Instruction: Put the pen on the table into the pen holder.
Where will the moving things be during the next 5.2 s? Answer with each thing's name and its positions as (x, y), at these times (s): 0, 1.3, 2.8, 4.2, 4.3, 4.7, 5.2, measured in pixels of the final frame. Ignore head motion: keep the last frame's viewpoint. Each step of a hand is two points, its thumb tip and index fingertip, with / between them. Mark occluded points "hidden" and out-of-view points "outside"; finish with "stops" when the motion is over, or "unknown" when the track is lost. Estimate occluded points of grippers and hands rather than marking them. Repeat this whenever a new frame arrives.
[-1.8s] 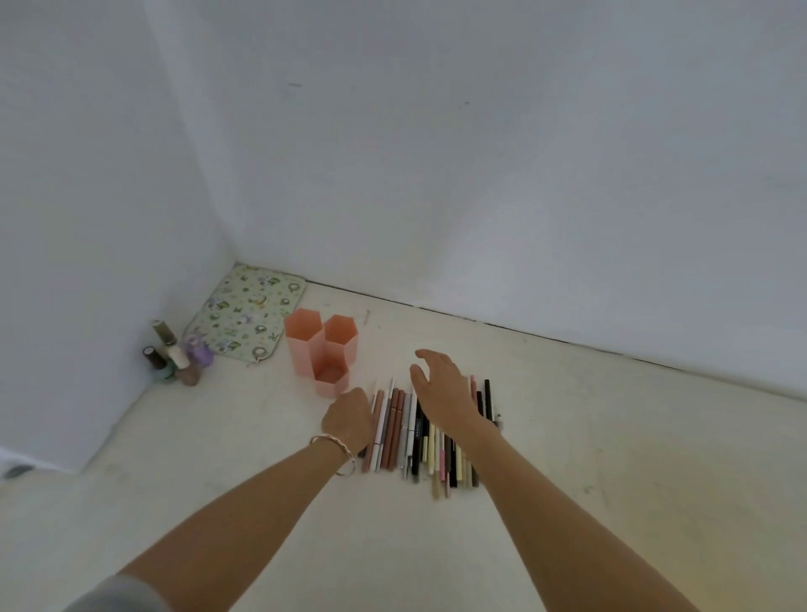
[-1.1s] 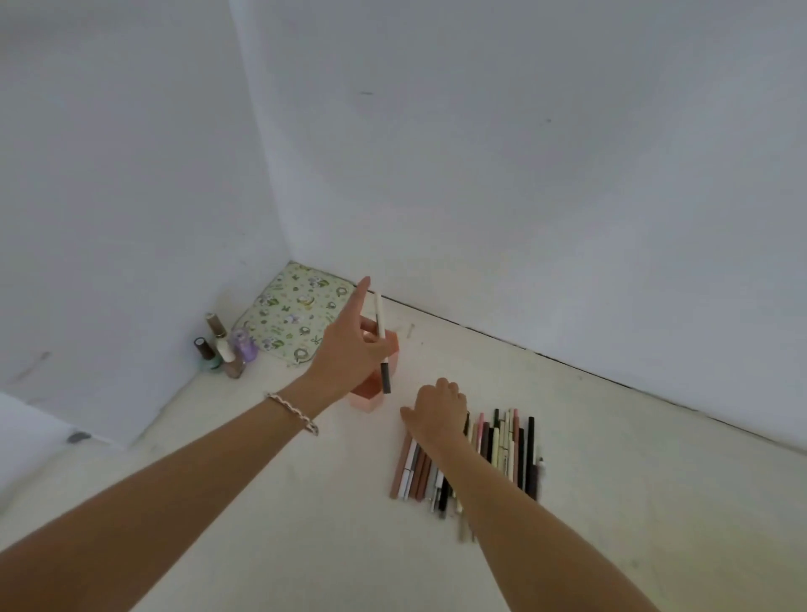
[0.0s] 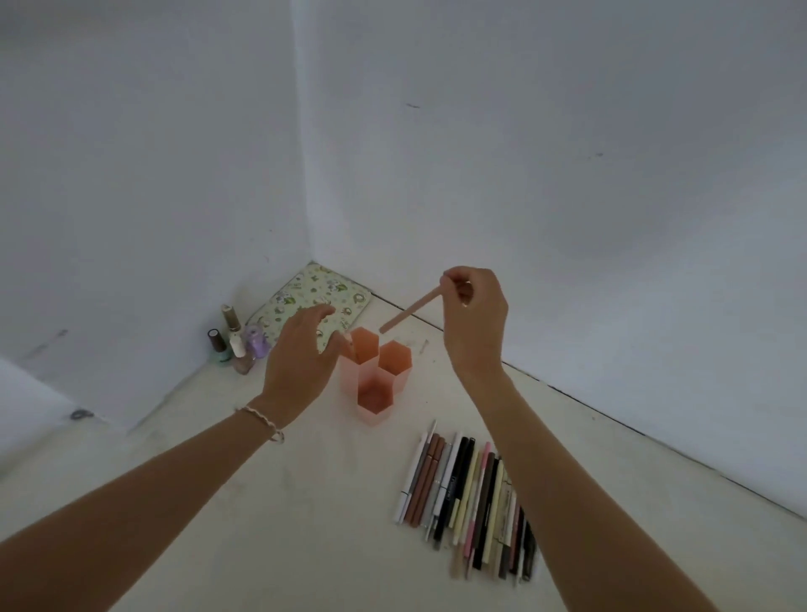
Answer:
white pen: (411, 478) (431, 344) (295, 275) hidden hidden hidden hidden
thin grey and silver pen: (417, 471) (417, 471) (403, 321) hidden hidden hidden hidden
reddish brown pen: (421, 478) (421, 478) (421, 478) (438, 424) (442, 386) (406, 340) hidden
reddish brown pen: (429, 482) (429, 482) (429, 482) (429, 482) (429, 482) (434, 459) (439, 321)
left hand: (334, 333)/(330, 313) (432, 356)/(428, 327) (290, 283)/(302, 262) (440, 394)/(436, 383) (441, 354)/(440, 343) (397, 306)/(388, 271) (350, 320)/(350, 309)
right hand: (450, 281)/(445, 276) (467, 407)/(458, 406) (435, 297)/(438, 285) (489, 415)/(480, 405) (462, 421)/(462, 431) (437, 414)/(445, 430) (465, 301)/(474, 293)

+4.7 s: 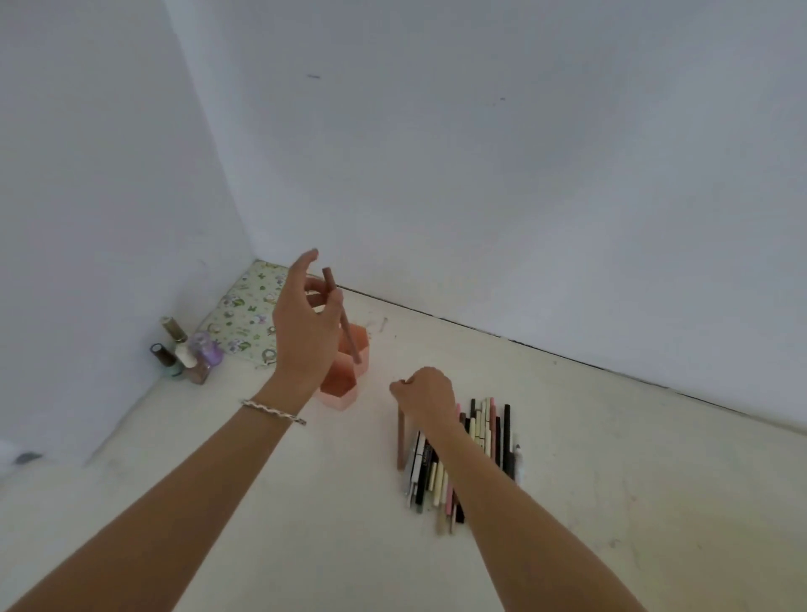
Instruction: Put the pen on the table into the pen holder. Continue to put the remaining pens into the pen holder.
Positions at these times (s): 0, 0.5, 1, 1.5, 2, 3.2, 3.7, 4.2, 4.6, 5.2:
reddish brown pen: (401, 429) (370, 291) hidden hidden hidden hidden hidden hidden hidden hidden
light grey pen: (412, 461) (412, 461) (412, 461) (403, 414) (392, 361) hidden hidden hidden hidden hidden
slim white pen: (417, 461) (417, 461) (417, 461) (417, 461) (417, 461) (332, 291) hidden hidden hidden hidden
thin grey and silver pen: hidden hidden hidden hidden (384, 450) (384, 450) (384, 450) (379, 417) (378, 364) (270, 289)
pinkish brown pencil with white tip: hidden hidden hidden hidden (414, 455) (414, 455) (414, 455) (414, 455) (411, 453) (399, 310)
left hand: (334, 286)/(318, 252) (293, 309)/(291, 298) (290, 304)/(299, 285) (421, 422)/(408, 421) (389, 334)/(381, 331) (269, 306)/(271, 292) (314, 411)/(317, 411) (376, 419)/(369, 423) (381, 358)/(371, 336) (270, 277)/(234, 240)
right hand: (401, 387)/(410, 400) (400, 269)/(406, 259) (351, 312)/(352, 299) (486, 351)/(472, 339) (447, 391)/(438, 385) (358, 284)/(362, 267) (388, 316)/(377, 292) (447, 364)/(438, 352) (418, 397)/(426, 403) (437, 267)/(443, 257)

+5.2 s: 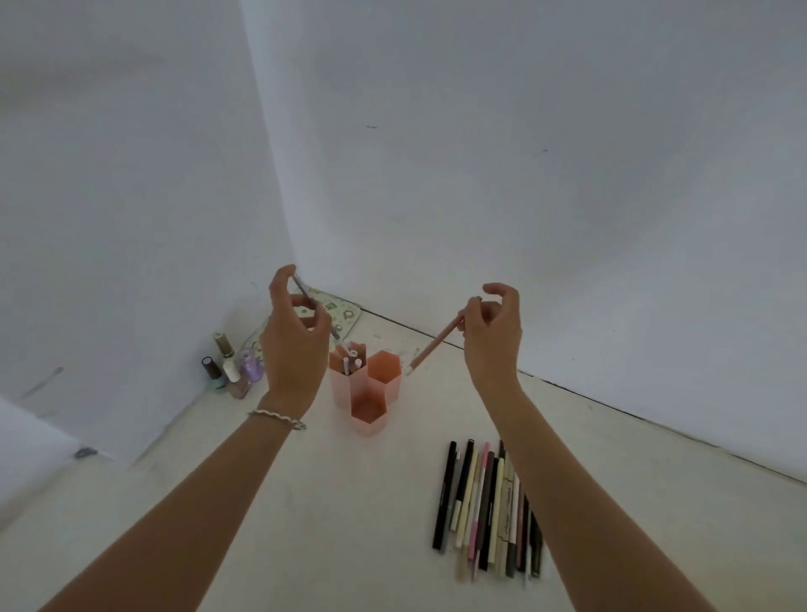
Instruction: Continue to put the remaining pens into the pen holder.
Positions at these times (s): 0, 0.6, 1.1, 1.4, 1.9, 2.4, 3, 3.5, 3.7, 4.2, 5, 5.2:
thick black pen: (445, 495) (445, 495) (445, 495) (447, 495) (440, 422) (381, 338) (347, 355) hidden hidden hidden hidden hidden
black pen with clear cap: (463, 483) (463, 483) (463, 483) (463, 483) (463, 483) (465, 429) (378, 309) hidden hidden hidden hidden hidden
grey pencil: (451, 505) (451, 505) (451, 505) (451, 505) (451, 505) (451, 505) (451, 505) (451, 505) (451, 505) (437, 477) (351, 333) (315, 320)
cream pen: (467, 498) (467, 498) (467, 498) (467, 498) (467, 498) (467, 498) (467, 498) (467, 498) (467, 498) (467, 498) (476, 418) (452, 365)
left hand: (319, 303)/(291, 267) (267, 329)/(272, 308) (433, 431)/(432, 419) (460, 459)/(444, 451) (439, 393)/(434, 378) (370, 312)/(359, 280) (297, 323)/(299, 305) (321, 344)/(331, 328) (417, 407)/(420, 396) (448, 448)/(444, 427) (343, 312)/(333, 281) (305, 299)/(293, 272)
right hand: (475, 302)/(481, 293) (364, 336)/(359, 338) (486, 354)/(474, 334) (542, 397)/(523, 388) (489, 424)/(486, 412) (486, 391)/(475, 387) (417, 286)/(409, 277) (383, 333)/(371, 326) (459, 333)/(448, 311) (507, 422)/(493, 411) (477, 396)/(480, 378) (475, 335)/(485, 319)

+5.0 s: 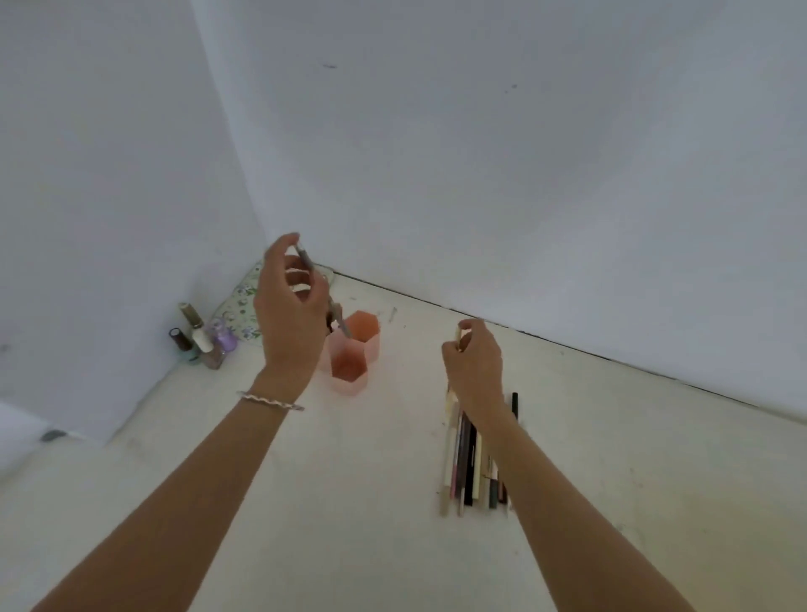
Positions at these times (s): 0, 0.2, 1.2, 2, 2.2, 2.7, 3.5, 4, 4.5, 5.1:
grey pencil: (323, 290) (285, 282) hidden hidden hidden hidden hidden hidden hidden hidden
cream pen: (454, 366) (428, 313) hidden hidden hidden hidden hidden hidden hidden hidden
white pen with beige ends: (449, 461) (449, 461) (449, 461) (445, 472) (438, 424) (406, 333) hidden hidden (318, 306) (318, 306)
pink and silver pen: (456, 454) (456, 454) (456, 454) (456, 454) (456, 454) (454, 423) (348, 264) hidden hidden hidden
dark brown pen: hidden (465, 449) (465, 449) (465, 449) (465, 449) (465, 449) (465, 449) (465, 449) (465, 449) (457, 390)
left hand: (313, 270)/(300, 237) (272, 259)/(255, 230) (294, 301)/(303, 286) (451, 414)/(444, 409) (444, 393)/(436, 377) (401, 305)/(400, 264) (303, 273)/(307, 287) (267, 261)/(268, 238) (458, 427)/(449, 430) (460, 377)/(454, 368)
right hand: (453, 348)/(456, 330) (449, 286)/(458, 269) (378, 299)/(370, 278) (514, 368)/(503, 353) (498, 363)/(488, 351) (456, 364)/(451, 361) (393, 241)/(382, 229) (337, 296)/(330, 287) (507, 324)/(498, 308) (544, 420)/(539, 406)

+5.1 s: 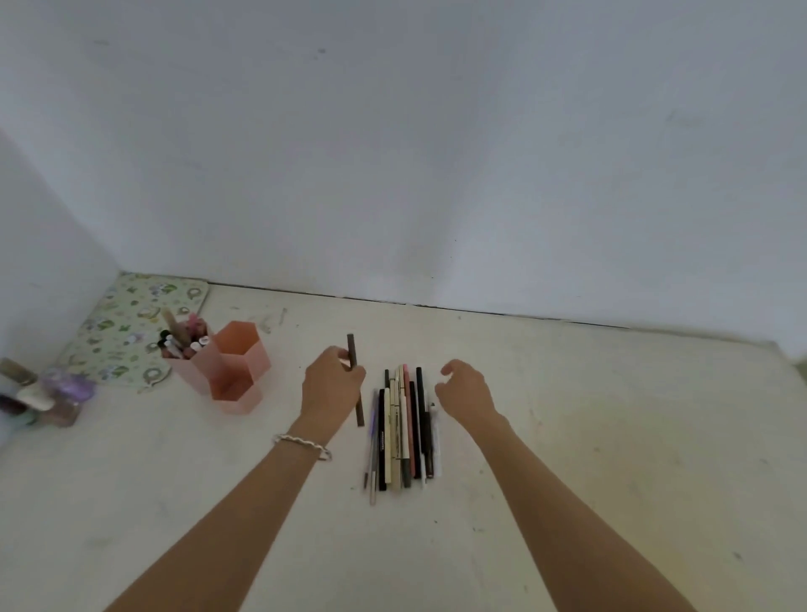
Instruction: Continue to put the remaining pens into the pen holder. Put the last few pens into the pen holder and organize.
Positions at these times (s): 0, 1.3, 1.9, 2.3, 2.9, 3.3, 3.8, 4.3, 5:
dark brown pen: (356, 380) (221, 335) (221, 335) (221, 335) (221, 335) (221, 335) (221, 335) hidden hidden
pale pink pen: (436, 438) (252, 302) (236, 338) (236, 338) (236, 338) (236, 338) (236, 338) hidden hidden
thin lavender pen: (371, 439) (371, 439) (371, 439) (367, 401) (360, 338) (402, 325) (394, 330) (208, 286) hidden
dark pencil with silver cap: hidden (461, 411) (461, 411) (461, 411) (461, 411) (503, 405) (540, 400) (366, 274) (240, 325)
left hand: (356, 367)/(350, 358) (81, 249)/(75, 220) (349, 410)/(343, 408) (362, 415)/(352, 416) (365, 343)/(356, 324) (408, 333)/(401, 315) (400, 338)/(391, 313) (205, 274)/(187, 238) (182, 274)/(181, 242)
right hand: (446, 388)/(443, 375) (247, 308)/(238, 291) (402, 299)/(391, 274) (419, 335)/(409, 311) (487, 349)/(479, 333) (548, 390)/(547, 373) (546, 418)/(544, 405) (382, 270)/(396, 228) (248, 325)/(244, 311)

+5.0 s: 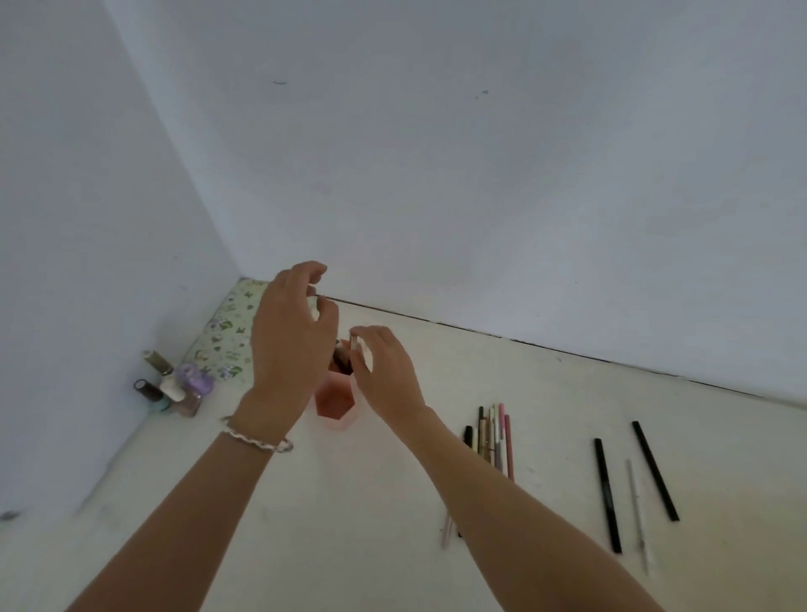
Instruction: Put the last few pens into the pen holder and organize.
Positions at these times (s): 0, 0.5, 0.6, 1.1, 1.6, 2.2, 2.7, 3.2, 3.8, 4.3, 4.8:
thin grey pen with pink end: (448, 527) (448, 527) (451, 512) (468, 424) (431, 386) (333, 309) hidden hidden hidden hidden hidden
coral red pencil: (509, 448) (509, 448) (509, 448) (509, 448) (511, 476) (461, 357) (360, 341) (368, 346) stops
black pen with white lettering: (467, 442) (467, 442) (467, 442) (467, 442) (467, 442) (467, 442) (467, 442) (467, 442) (470, 452) (491, 408) (335, 301)
pink and silver pen: (503, 435) (503, 435) (503, 435) (503, 435) (503, 435) (503, 435) (503, 435) (503, 435) (503, 435) (502, 451) (484, 334)
left hand: (318, 298)/(321, 268) (465, 456)/(451, 449) (468, 455)/(454, 447) (456, 385)/(453, 375) (414, 353)/(408, 316) (330, 304)/(327, 281) (289, 294)/(287, 258) (429, 420)/(422, 411) (453, 406)/(445, 392) (463, 361)/(456, 333) (325, 295)/(329, 267)
right hand: (359, 347)/(355, 332) (533, 366)/(527, 333) (551, 385)/(542, 353) (520, 435)/(518, 431) (508, 444)/(506, 428) (483, 329)/(494, 301) (371, 327)/(366, 304) (501, 334)/(499, 299) (560, 404)/(551, 385) (501, 412)/(505, 423) (494, 314)/(507, 280)

